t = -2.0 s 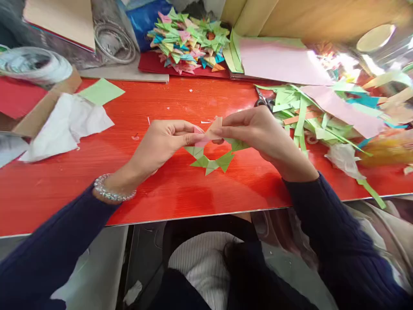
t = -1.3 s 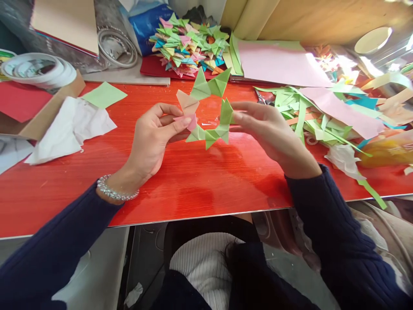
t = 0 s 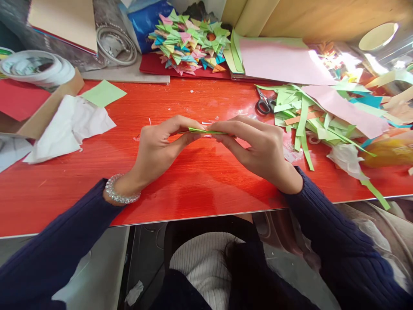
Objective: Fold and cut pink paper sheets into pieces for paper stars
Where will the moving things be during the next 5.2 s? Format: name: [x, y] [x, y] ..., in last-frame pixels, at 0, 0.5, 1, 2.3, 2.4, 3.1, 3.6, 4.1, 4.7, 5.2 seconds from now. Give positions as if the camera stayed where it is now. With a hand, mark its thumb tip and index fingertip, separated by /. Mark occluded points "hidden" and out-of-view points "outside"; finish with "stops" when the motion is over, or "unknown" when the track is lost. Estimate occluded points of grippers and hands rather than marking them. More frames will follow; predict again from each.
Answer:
green and pink paper star ring: [207, 132] [205, 134] [206, 135] [210, 141] [211, 140] [211, 141] [211, 144] stops
left hand: [202, 135]/[203, 130] [202, 137]/[209, 132] [205, 141]/[211, 135] [206, 148]/[213, 144] [207, 149]/[214, 143] [203, 147]/[215, 138] [203, 149]/[215, 142] [203, 149]/[214, 144] [204, 150]/[212, 145] [205, 153]/[211, 147]
right hand: [219, 135]/[206, 133] [216, 135]/[206, 136] [218, 133]/[208, 133] [214, 142]/[210, 142] [215, 139]/[211, 142] [216, 139]/[212, 142] [212, 144]/[210, 145] [215, 143]/[209, 147] [213, 144]/[209, 147] [211, 145]/[209, 149]

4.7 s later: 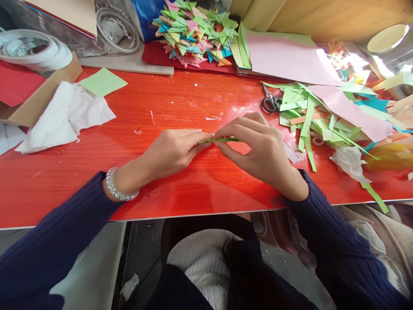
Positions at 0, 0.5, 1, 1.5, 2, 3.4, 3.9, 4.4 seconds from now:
green and pink paper star ring: [216, 140] [215, 143] [214, 135] [221, 126] [220, 126] [210, 156] [203, 124] [211, 144]
left hand: [209, 146]/[217, 141] [209, 149]/[215, 143] [212, 141]/[213, 135] [214, 136]/[209, 134] [208, 123]/[204, 116] [213, 141]/[204, 146] [196, 116]/[192, 120] [213, 132]/[208, 133]
right hand: [219, 139]/[214, 143] [216, 141]/[214, 145] [222, 135]/[211, 133] [222, 131]/[216, 118] [229, 115]/[227, 130] [210, 139]/[213, 144] [219, 132]/[217, 133] [220, 129]/[215, 129]

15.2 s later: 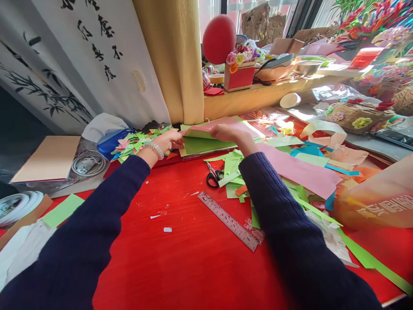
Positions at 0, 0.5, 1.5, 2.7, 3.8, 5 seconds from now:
left hand: [190, 135]/[189, 135] [191, 133]/[190, 134] [170, 146]/[172, 141] [184, 137]/[181, 134] [196, 129]/[193, 135] [176, 162]/[187, 155]
right hand: [207, 137]/[208, 136] [210, 143]/[215, 146] [224, 128]/[215, 129] [215, 123]/[211, 125] [215, 128]/[209, 132] [212, 137]/[214, 143]

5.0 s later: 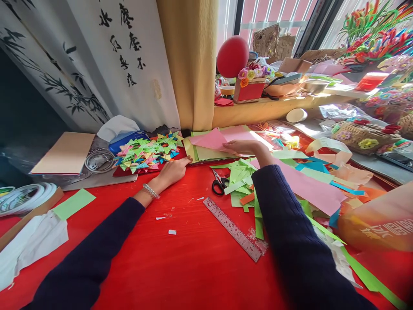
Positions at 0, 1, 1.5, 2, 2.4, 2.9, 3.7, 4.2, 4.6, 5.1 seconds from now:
left hand: [183, 166]/[194, 160] [201, 162]/[204, 152] [199, 149]/[195, 150] [197, 163]/[202, 155] [196, 160]/[201, 153] [190, 143]/[193, 140] [198, 160]/[202, 154] [197, 151]/[199, 147] [196, 151]/[195, 147] [196, 160]/[200, 155]
right hand: [220, 145]/[221, 151] [229, 133]/[225, 137] [223, 132]/[221, 137] [221, 135]/[219, 138] [219, 137]/[217, 142] [219, 137]/[216, 140] [218, 137]/[216, 141] [217, 140]/[214, 143] stops

